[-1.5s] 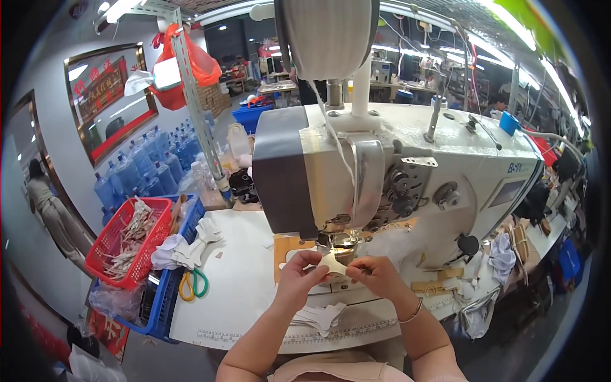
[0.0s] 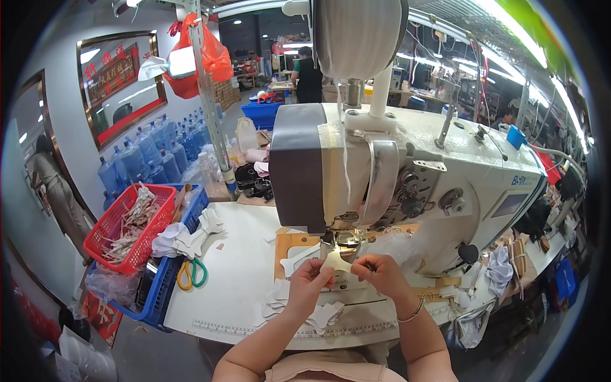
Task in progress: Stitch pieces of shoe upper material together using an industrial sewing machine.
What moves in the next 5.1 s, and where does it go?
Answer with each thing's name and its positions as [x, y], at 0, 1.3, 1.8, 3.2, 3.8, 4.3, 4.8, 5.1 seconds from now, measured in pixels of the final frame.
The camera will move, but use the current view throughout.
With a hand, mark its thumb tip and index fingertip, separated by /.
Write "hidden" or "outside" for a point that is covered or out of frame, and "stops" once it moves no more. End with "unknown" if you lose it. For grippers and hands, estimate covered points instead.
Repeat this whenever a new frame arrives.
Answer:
small dark thread snips: [370, 267] [370, 267] [408, 256] [369, 260] [358, 273] [363, 268] [359, 265] [355, 265]
left hand: [330, 268]/[328, 265] [318, 273]/[319, 273] [318, 274]/[317, 274] [327, 255]/[325, 258] [327, 277]/[333, 268] [329, 277]/[334, 271] [325, 255]/[330, 250] [325, 257]/[330, 254]
right hand: [353, 268]/[353, 270] [353, 269]/[353, 271] [388, 238]/[399, 233] [352, 261]/[353, 265] [337, 272]/[340, 274] [343, 267]/[343, 269] [341, 256]/[342, 265] [340, 257]/[338, 266]

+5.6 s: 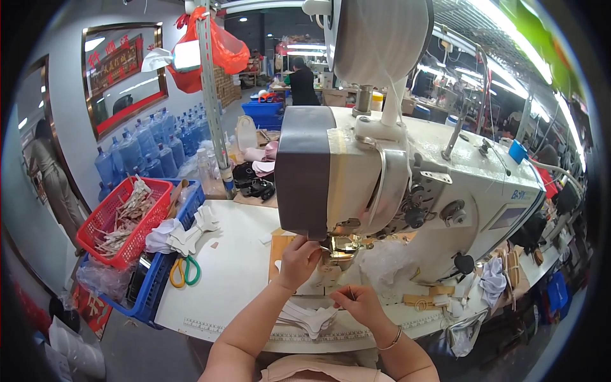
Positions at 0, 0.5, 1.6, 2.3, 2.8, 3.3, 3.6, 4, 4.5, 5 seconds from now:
white Y-shaped shoe upper piece: [323, 249] [311, 244] [293, 244] [223, 257] stops
white Y-shaped shoe upper piece: [307, 315] [307, 315] [307, 315] [320, 317] [320, 315] [327, 267] [327, 267] [331, 262] [328, 254] [324, 249]
small dark thread snips: [350, 295] [335, 327] [336, 329] [340, 328] [349, 329] [364, 303] [362, 291] [354, 274] [350, 271] [349, 272]
left hand: [319, 249]/[320, 246] [315, 216]/[317, 215] [284, 253]/[290, 248] [324, 331]/[318, 315] [320, 307]/[317, 304] [326, 255]/[328, 259] [326, 253]/[328, 257] [326, 281]/[333, 271] [320, 258]/[324, 251] [318, 255]/[320, 248]
right hand: [333, 296]/[332, 297] [335, 331]/[326, 317] [339, 331]/[331, 320] [340, 327]/[336, 313] [343, 327]/[342, 313] [355, 297]/[353, 289] [354, 282]/[352, 275] [345, 269]/[340, 254] stops

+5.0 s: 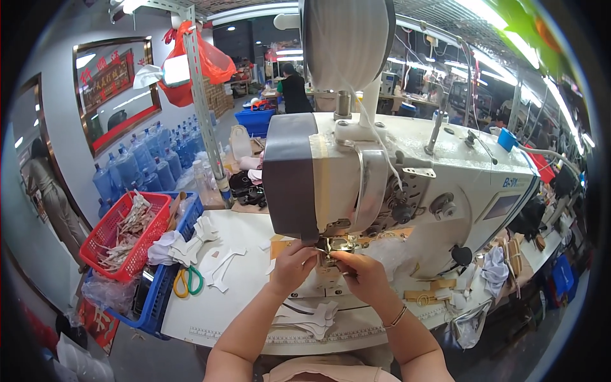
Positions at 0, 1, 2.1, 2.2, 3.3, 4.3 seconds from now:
white Y-shaped shoe upper piece: [321, 251] [332, 264] [325, 273] stops
small dark thread snips: [347, 272] [353, 271] [398, 302] [397, 307] [369, 288] [362, 293]
left hand: [316, 258]/[317, 251] [323, 259]/[318, 256] [323, 302]/[320, 289] [324, 304]/[319, 290] [323, 293]/[331, 288] [322, 296]/[333, 288]
right hand: [346, 271]/[335, 253] [339, 271]/[334, 279] [390, 302]/[395, 301] [388, 308]/[393, 308] [348, 285]/[349, 284] [348, 286]/[340, 291]

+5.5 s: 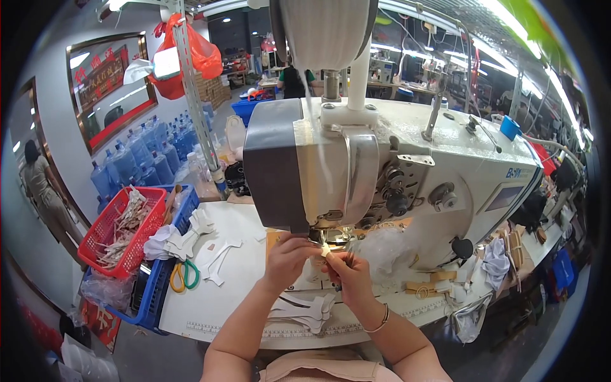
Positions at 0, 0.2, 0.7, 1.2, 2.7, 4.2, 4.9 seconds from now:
white Y-shaped shoe upper piece: [326, 251] [320, 249] [308, 237] [321, 236] [313, 242] [313, 262] [315, 262]
small dark thread snips: [345, 268] [342, 280] [351, 293] hidden [346, 323] [342, 286] [342, 259]
left hand: [308, 253]/[318, 250] [305, 250]/[313, 248] [301, 239]/[304, 235] [313, 245]/[318, 242] [306, 250]/[313, 244] [318, 248]/[318, 255] [308, 234]/[314, 240]
right hand: [329, 256]/[325, 261] [329, 267]/[325, 271] [337, 284]/[333, 287] [352, 319]/[350, 310] [347, 322]/[345, 316] [340, 277]/[334, 266] [346, 253]/[336, 246]

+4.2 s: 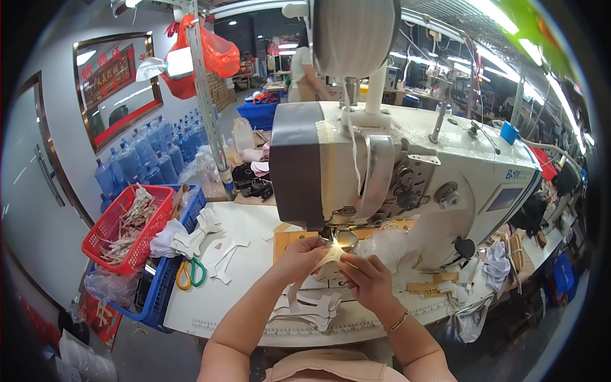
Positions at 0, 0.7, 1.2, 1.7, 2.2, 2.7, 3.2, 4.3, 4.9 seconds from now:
white Y-shaped shoe upper piece: [323, 261] [325, 260] [340, 270] [332, 243] [332, 242] [333, 241] [334, 242] [317, 258] [317, 250]
small dark thread snips: [350, 284] [350, 258] [353, 252] [356, 268] [352, 266] [353, 261] [351, 263] [368, 264] [355, 266]
left hand: [327, 247]/[327, 254] [317, 233]/[323, 239] [315, 231]/[319, 234] [317, 235]/[321, 239] [318, 235]/[321, 238] [319, 232]/[322, 236] [325, 238]/[324, 242] [319, 251]/[317, 253] [318, 249]/[316, 251]
right hand: [348, 274]/[344, 264] [355, 252]/[345, 245] [358, 248]/[345, 239] [357, 262]/[348, 251] [359, 260]/[346, 249] [360, 254]/[347, 245] [360, 256]/[345, 242] [364, 255]/[367, 239] [352, 263]/[347, 244]

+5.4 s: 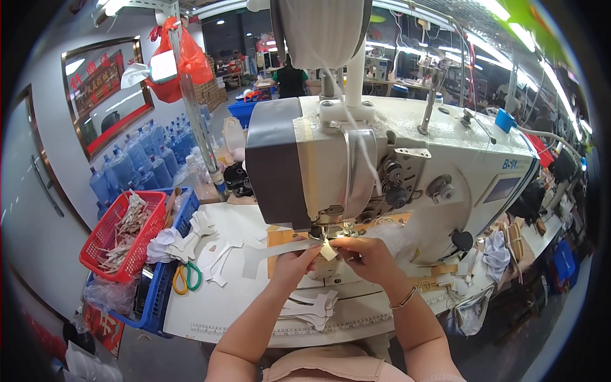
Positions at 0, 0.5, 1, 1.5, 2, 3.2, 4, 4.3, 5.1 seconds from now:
white Y-shaped shoe upper piece: [294, 247] [318, 239] [317, 239] [299, 258] [323, 262] [326, 255] [316, 241] [317, 243] [276, 203]
small dark thread snips: [351, 257] [348, 257] [348, 260] [348, 259] [351, 268] [351, 270] [328, 274] [336, 296] [352, 319]
left hand: [316, 243]/[314, 248] [306, 227]/[309, 233] [303, 216]/[305, 210] [301, 239]/[302, 235] [306, 251]/[304, 246] [321, 278]/[326, 273] [311, 246]/[314, 242] [316, 246]/[319, 244] [264, 228]/[264, 223]
right hand: [346, 255]/[335, 241] [346, 255]/[333, 241] [347, 259]/[332, 241] [345, 259]/[331, 241] [337, 266]/[337, 261] [332, 271]/[334, 272] [312, 272]/[311, 277] [320, 299]/[318, 300] [351, 317]/[347, 312]

